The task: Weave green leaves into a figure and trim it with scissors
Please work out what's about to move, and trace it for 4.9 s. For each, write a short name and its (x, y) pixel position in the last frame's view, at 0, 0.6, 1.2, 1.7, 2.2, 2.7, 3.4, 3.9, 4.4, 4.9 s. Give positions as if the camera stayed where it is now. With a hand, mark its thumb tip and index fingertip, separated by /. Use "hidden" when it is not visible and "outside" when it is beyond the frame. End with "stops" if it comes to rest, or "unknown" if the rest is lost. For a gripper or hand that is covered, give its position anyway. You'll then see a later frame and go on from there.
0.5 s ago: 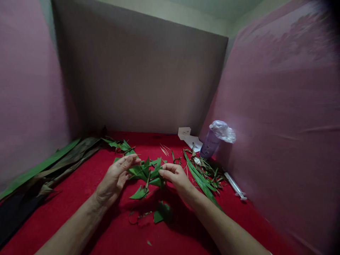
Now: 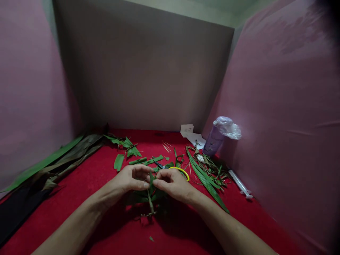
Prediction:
woven green leaf figure: (149, 191) (147, 186) (145, 185) (144, 186) (145, 187) (146, 187) (147, 188) (144, 183) (142, 182) (142, 181)
left hand: (150, 186)/(153, 173) (148, 181)/(148, 172) (149, 180)/(146, 173) (149, 181)/(145, 174) (150, 180)/(146, 175) (151, 180)/(148, 174) (151, 182)/(147, 174) (149, 178)/(145, 170) (146, 175)/(141, 168) (145, 175)/(142, 167)
right hand: (155, 182)/(160, 188) (153, 185)/(157, 183) (155, 173)/(156, 179) (153, 183)/(155, 180) (153, 182)/(156, 182) (153, 182)/(155, 181) (154, 182)/(157, 181) (159, 166)/(156, 175) (158, 168)/(162, 174) (157, 172)/(160, 177)

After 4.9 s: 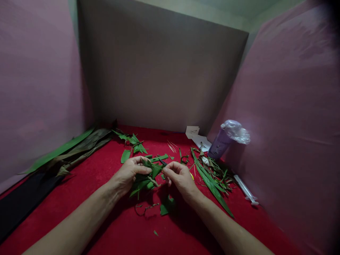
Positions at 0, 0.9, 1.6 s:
woven green leaf figure: (149, 176) (152, 172) (155, 168)
left hand: (152, 171)/(149, 163) (145, 150)/(151, 159) (153, 169)/(150, 161)
right hand: (163, 168)/(167, 174) (168, 163)/(170, 167) (169, 160)/(169, 168)

